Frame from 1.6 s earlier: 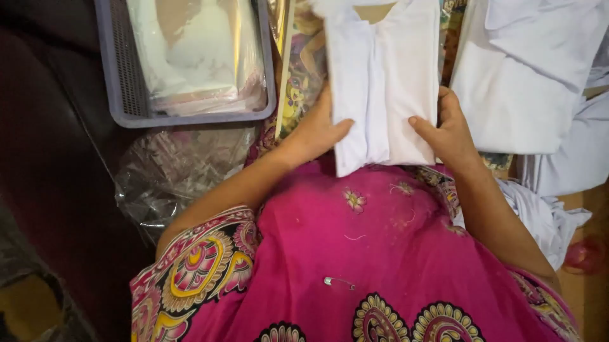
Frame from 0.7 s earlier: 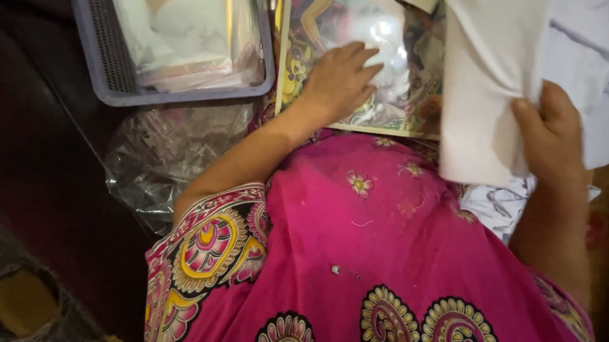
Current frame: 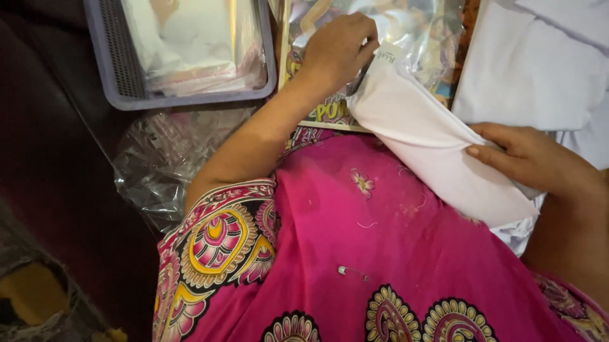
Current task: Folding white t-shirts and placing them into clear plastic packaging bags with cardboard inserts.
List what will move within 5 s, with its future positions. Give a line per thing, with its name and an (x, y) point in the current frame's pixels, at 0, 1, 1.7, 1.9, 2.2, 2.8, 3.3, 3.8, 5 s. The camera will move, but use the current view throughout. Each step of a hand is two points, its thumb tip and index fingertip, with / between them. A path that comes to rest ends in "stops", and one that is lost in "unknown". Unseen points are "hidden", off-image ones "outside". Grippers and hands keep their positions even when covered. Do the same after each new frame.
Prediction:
folded white t-shirt: (440, 138) (429, 97) (425, 61) (419, 49) (408, 53) (400, 59) (400, 64) (402, 62) (468, 3)
clear plastic bag: (395, 43) (394, 53) (397, 36) (396, 35) (409, 35) (404, 40) (403, 44) (405, 56) (475, 16)
left hand: (375, 43)/(371, 42) (424, 96)/(430, 85) (358, 71)/(360, 77) (352, 75)/(352, 86) (344, 71)/(345, 80) (336, 80)/(334, 51) (337, 87)/(339, 75) (333, 91)/(340, 95) (444, 117)/(475, 90)
right hand: (471, 150)/(457, 137) (461, 103)/(456, 97) (450, 73)/(448, 70) (445, 64)/(445, 48) (451, 67)/(453, 52) (453, 88)/(472, 70) (440, 94)/(451, 90) (453, 111)/(446, 116) (489, 71)/(481, 74)

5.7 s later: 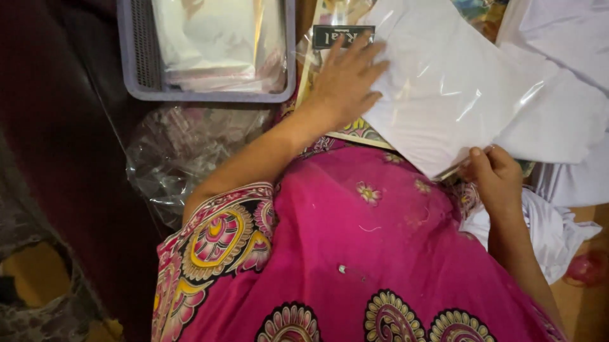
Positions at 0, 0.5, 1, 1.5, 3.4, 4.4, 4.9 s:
folded white t-shirt: (449, 84) (417, 68) (393, 55) (363, 87) (418, 96) (421, 99) (416, 94)
clear plastic bag: (442, 84) (412, 68) (395, 59) (379, 80) (420, 96) (424, 98) (417, 94)
black brand tag: (343, 37) (341, 29) (337, 14) (314, 77) (369, 69) (389, 92) (372, 80)
left hand: (379, 95)/(388, 62) (459, 155)/(450, 147) (471, 151)/(471, 146) (478, 176)/(467, 168) (350, 88)/(340, 45) (350, 90)/(341, 46) (355, 96)/(351, 51)
right hand: (474, 150)/(473, 169) (466, 148)/(460, 157) (438, 88)/(433, 62) (347, 86)/(334, 75) (373, 76)/(372, 50) (393, 73)/(385, 68) (365, 67)/(368, 29)

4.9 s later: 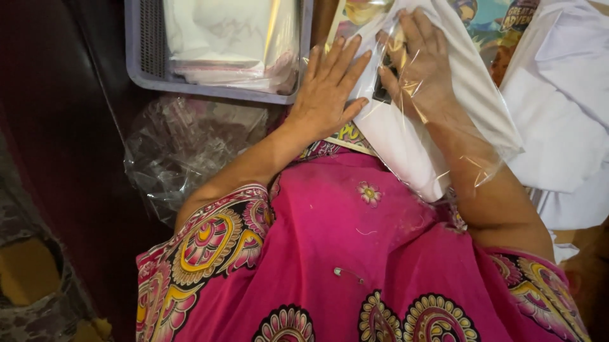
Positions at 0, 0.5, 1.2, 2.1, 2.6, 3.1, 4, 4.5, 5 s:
folded white t-shirt: (428, 103) (431, 100) (429, 87) (417, 99) (409, 102) (416, 93) (398, 58) (405, 56) (419, 60)
clear plastic bag: (430, 103) (433, 100) (429, 90) (417, 99) (409, 102) (416, 93) (398, 60) (404, 60) (419, 63)
black brand tag: (385, 84) (386, 67) (392, 51) (378, 71) (370, 77) (371, 71) hidden hidden hidden
left hand: (365, 98)/(367, 51) (366, 98)/(367, 54) (367, 83)/(365, 34) (377, 113)/(384, 69) (370, 120)/(376, 76) (432, 261)/(506, 226) (344, 127)/(339, 108) (334, 141)/(331, 136) (348, 125)/(343, 126)
right hand: (380, 70)/(387, 30) (374, 64)/(401, 13) (435, 153)/(449, 114) (464, 182)/(465, 167) (450, 159)/(454, 159) (482, 150)/(495, 133) (416, 162)/(421, 143) (436, 157)/(443, 155) (445, 155)/(449, 149)

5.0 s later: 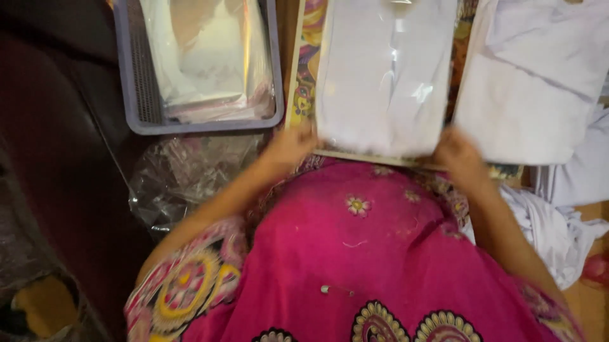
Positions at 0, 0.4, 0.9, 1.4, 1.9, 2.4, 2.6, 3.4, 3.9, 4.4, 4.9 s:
folded white t-shirt: (384, 71) (382, 47) (376, 71) (399, 73) (399, 48) (396, 55) (382, 66) (379, 75) (380, 85) (381, 75) (384, 63)
clear plastic bag: (384, 74) (382, 58) (376, 84) (400, 85) (399, 62) (396, 70) (382, 76) (379, 82) (380, 86) (381, 76) (384, 64)
left hand: (329, 140)/(326, 141) (323, 118)/(326, 119) (306, 114)/(330, 97) (338, 119)/(363, 103) (338, 118)/(363, 102) (342, 126)/(356, 103) (325, 137)/(334, 118) (316, 135)/(324, 128) (324, 111)/(323, 112) (318, 106)/(317, 96) (315, 130)/(311, 96)
right hand: (431, 153)/(434, 146) (443, 125)/(446, 133) (405, 125)/(398, 116) (373, 130)/(372, 125) (369, 132)/(375, 128) (427, 187)/(432, 188) (461, 241)/(454, 232) (410, 159)/(405, 149) (425, 127)/(425, 130) (421, 123)/(433, 118) (432, 117)/(435, 123)

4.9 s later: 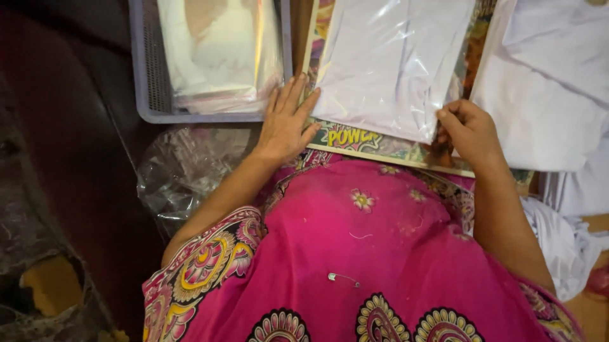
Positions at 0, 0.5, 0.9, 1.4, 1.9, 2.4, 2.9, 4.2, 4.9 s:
folded white t-shirt: (392, 57) (430, 69) (342, 74) (356, 61) hidden hidden hidden hidden hidden
clear plastic bag: (392, 59) (430, 69) (345, 74) (359, 62) hidden hidden hidden hidden hidden
folded white t-shirt: (547, 81) (547, 81) (547, 81) (547, 81) (547, 81) (547, 81) (547, 81) outside outside
clear plastic bag: hidden hidden hidden hidden hidden (214, 45) (222, 15) (373, 54) (375, 64)
left hand: (321, 124)/(318, 89) (364, 140)/(386, 109) (300, 102)/(304, 101) (358, 77)/(347, 50) outside (236, 94)/(224, 87) (228, 78)/(225, 79) (343, 118)/(347, 98) (370, 129)/(376, 107)
right hand: (440, 113)/(442, 120) (451, 142)/(439, 137) (399, 164)/(389, 159) (406, 170)/(398, 163) (415, 178)/(406, 172) (426, 181)/(413, 172) (604, 124)/outside (604, 133)/outside (595, 127)/(602, 110)

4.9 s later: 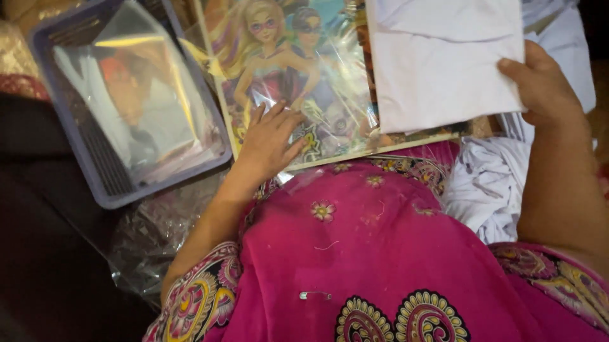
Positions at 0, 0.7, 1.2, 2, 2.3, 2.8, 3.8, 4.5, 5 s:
folded white t-shirt: (447, 52) (296, 100) (285, 109) (289, 100) (304, 103) (297, 89) (373, 79) (376, 107) (354, 130)
clear plastic bag: (290, 81) (232, 102) (232, 102) (232, 102) (232, 102) (232, 102) (299, 101) (302, 98) (296, 71)
left hand: (304, 141)/(302, 120) (266, 128)/(265, 118) (263, 142)/(260, 126) (269, 137)/(271, 120) (285, 141)/(279, 122) (291, 129)/(258, 87) (306, 143)/(307, 133) (302, 99)/(299, 99) (264, 65)/(265, 63)
right hand: (502, 63)/(503, 45) (346, 127)/(353, 121) (306, 68)/(294, 46) (373, 100)/(377, 109) (385, 127)/(377, 120) (349, 93)/(349, 69) (415, 79)/(416, 62) (431, 113)/(428, 97) (395, 121)/(389, 116)

